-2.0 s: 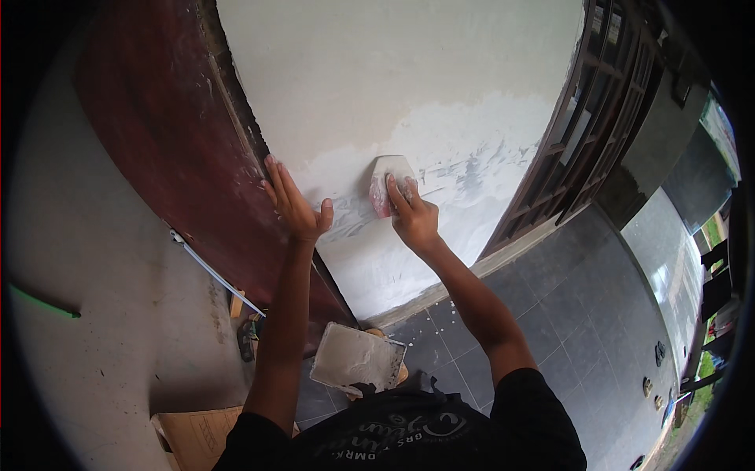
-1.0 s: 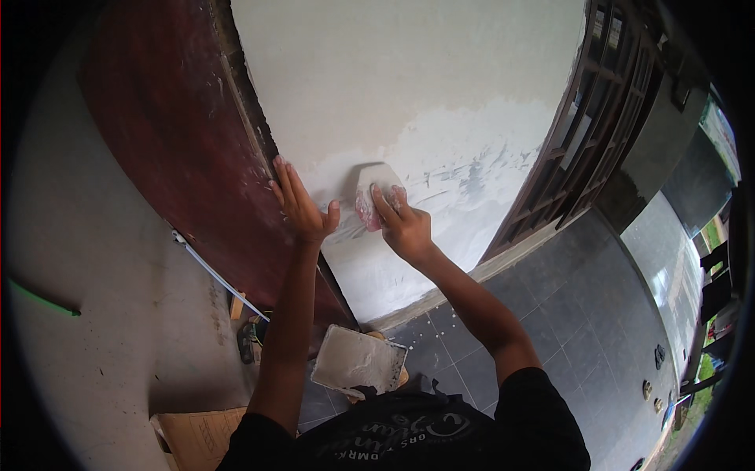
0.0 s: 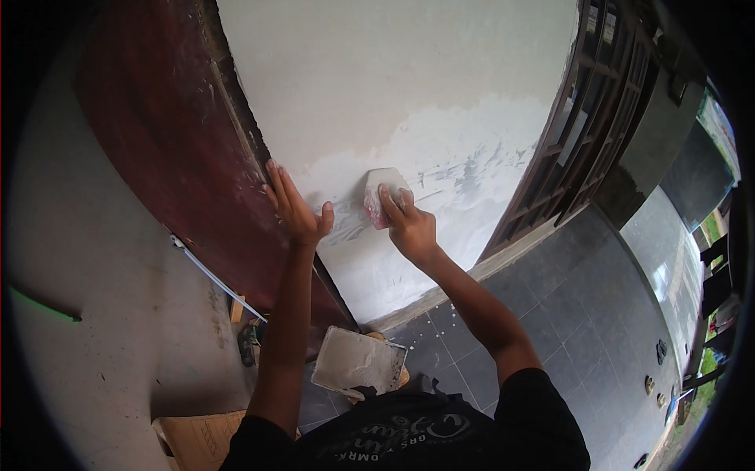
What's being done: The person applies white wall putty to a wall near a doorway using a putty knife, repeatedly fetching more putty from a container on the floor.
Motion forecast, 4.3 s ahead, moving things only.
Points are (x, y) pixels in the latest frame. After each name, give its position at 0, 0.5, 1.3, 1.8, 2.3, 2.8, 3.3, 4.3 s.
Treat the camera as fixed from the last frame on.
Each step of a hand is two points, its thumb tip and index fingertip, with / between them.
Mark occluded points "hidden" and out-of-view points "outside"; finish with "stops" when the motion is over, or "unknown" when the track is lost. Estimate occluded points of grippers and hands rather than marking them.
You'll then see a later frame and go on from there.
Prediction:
red putty knife coated in white putty: (383, 194) (368, 200) (392, 142) (391, 133) (385, 131) (390, 130) (390, 133) (374, 142)
right hand: (397, 217)/(380, 186) (383, 221)/(366, 191) (403, 175)/(389, 138) (402, 164)/(391, 126) (398, 163)/(386, 122) (401, 167)/(390, 123) (398, 169)/(391, 126) (384, 180)/(369, 138)

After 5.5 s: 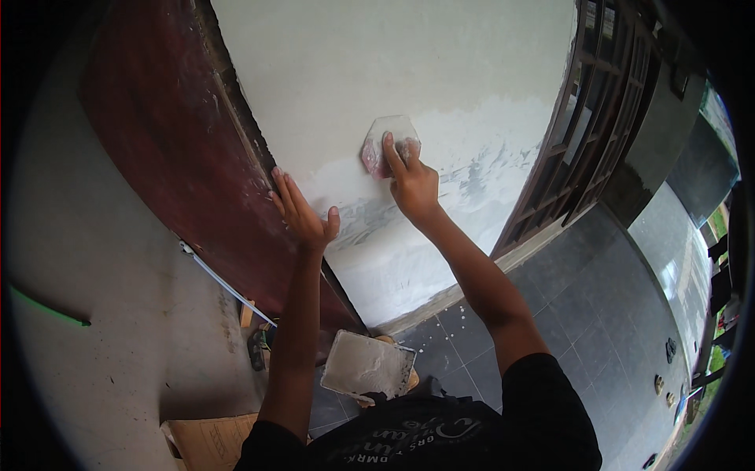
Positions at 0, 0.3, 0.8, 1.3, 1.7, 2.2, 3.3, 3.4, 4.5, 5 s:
red putty knife coated in white putty: (389, 144) (411, 201) (433, 136) (410, 149) (401, 198) (389, 190) (393, 141) (400, 133) (394, 244) (373, 326)
right hand: (400, 174)/(387, 136) (415, 224)/(409, 190) (429, 160)/(435, 122) (418, 172)/(413, 139) (402, 223)/(405, 184) (397, 215)/(387, 175) (394, 193)/(388, 149) (401, 180)/(395, 137) (399, 260)/(394, 255) (376, 334)/(372, 326)

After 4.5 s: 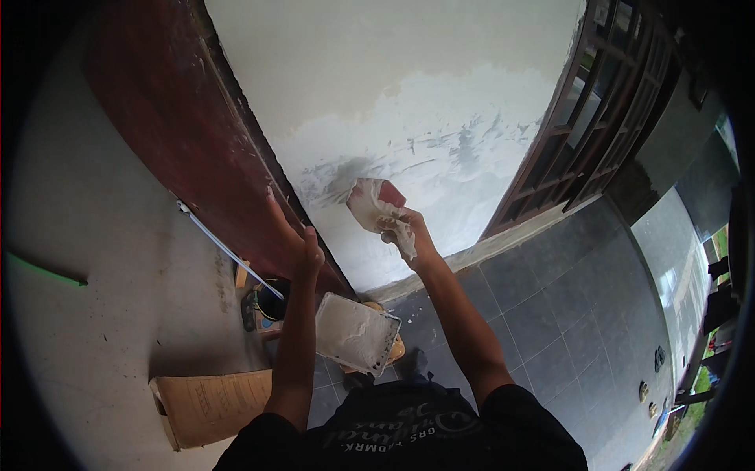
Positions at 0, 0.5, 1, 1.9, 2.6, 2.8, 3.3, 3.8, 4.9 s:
red putty knife coated in white putty: (377, 206) (355, 289) (367, 331) (353, 350) (329, 338) (332, 345) (355, 317) (388, 317) (342, 345)
left hand: (308, 225)/(269, 198) (295, 327)/(268, 305) (304, 363)/(288, 344) (329, 365)/(316, 357) (329, 362)/(315, 353) unknown
right hand: (381, 222)/(377, 217) (357, 297)/(354, 289) (370, 336)/(370, 331) (361, 354)/(358, 345) (338, 342)/(333, 333) (341, 346)/(335, 339) (362, 325)/(360, 313) (388, 324)/(391, 316) (350, 347)/(347, 339)

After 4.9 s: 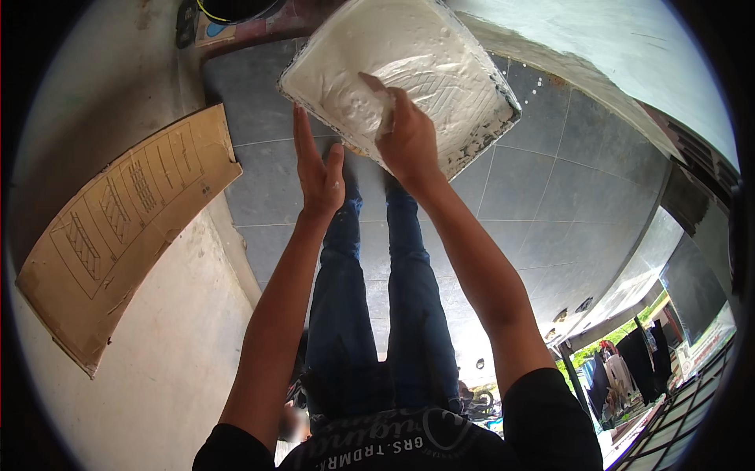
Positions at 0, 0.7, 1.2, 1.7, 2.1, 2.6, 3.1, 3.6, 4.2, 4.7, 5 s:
red putty knife coated in white putty: (375, 100) (422, 94) (418, 119) (423, 138) (428, 140) (417, 130) (404, 135) (411, 138) (453, 146) (549, 190) (603, 243)
right hand: (394, 111)/(394, 90) (426, 117)/(429, 93) (424, 144)/(429, 115) (433, 157)/(432, 133) (436, 159)/(439, 126) (424, 150)/(426, 115) (419, 152)/(413, 117) (431, 144)/(415, 117) (477, 150)/(462, 127) (573, 214)/(560, 171) (618, 271)/(613, 221)

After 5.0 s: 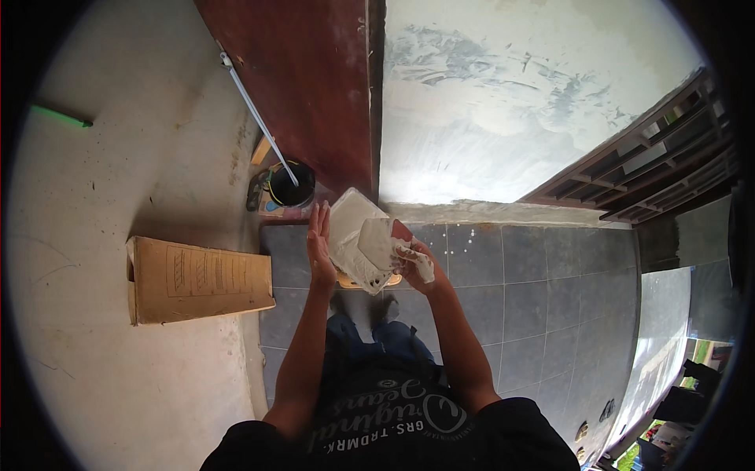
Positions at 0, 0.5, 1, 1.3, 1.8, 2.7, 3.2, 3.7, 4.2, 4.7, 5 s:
red putty knife coated in white putty: (386, 244) (385, 223) (404, 193) (426, 173) (520, 130) (532, 9) (515, 55) (514, 46) (524, 53) (511, 48) (526, 7)
left hand: (307, 232)/(317, 205) (296, 194)/(328, 159) (307, 153)/(350, 119) (337, 140)/(384, 108) (437, 88)/(464, 65) (466, 50)/outside (469, 56)/(440, 6) stops
right hand: (401, 251)/(393, 239) (408, 232)/(400, 223) (431, 208)/(424, 194) (455, 189)/(443, 178) (530, 156)/(529, 139) (528, 44)/(532, 6) (513, 85)/(513, 48) (511, 70)/(509, 37) (523, 76)/(520, 42) (510, 70)/(505, 37) (524, 43)/(522, 4)

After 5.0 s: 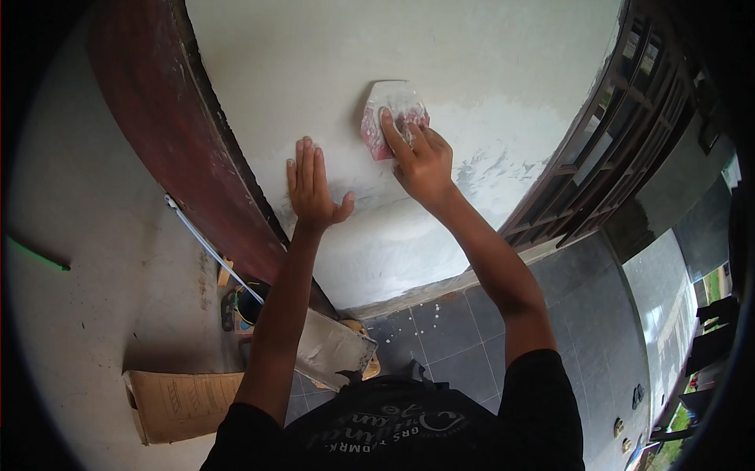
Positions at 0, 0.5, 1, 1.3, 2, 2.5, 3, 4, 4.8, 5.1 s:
red putty knife coated in white putty: (393, 117) (389, 137) (404, 139) (403, 171) (392, 160) (386, 167) (394, 188) (389, 168) (412, 114) (413, 182)
right hand: (402, 155)/(385, 120) (398, 169)/(378, 139) (411, 174)/(393, 138) (406, 191)/(392, 164) (398, 189)/(382, 155) (395, 191)/(375, 162) (399, 208)/(383, 181) (392, 191)/(377, 164) (413, 162)/(402, 123) (415, 205)/(404, 174)

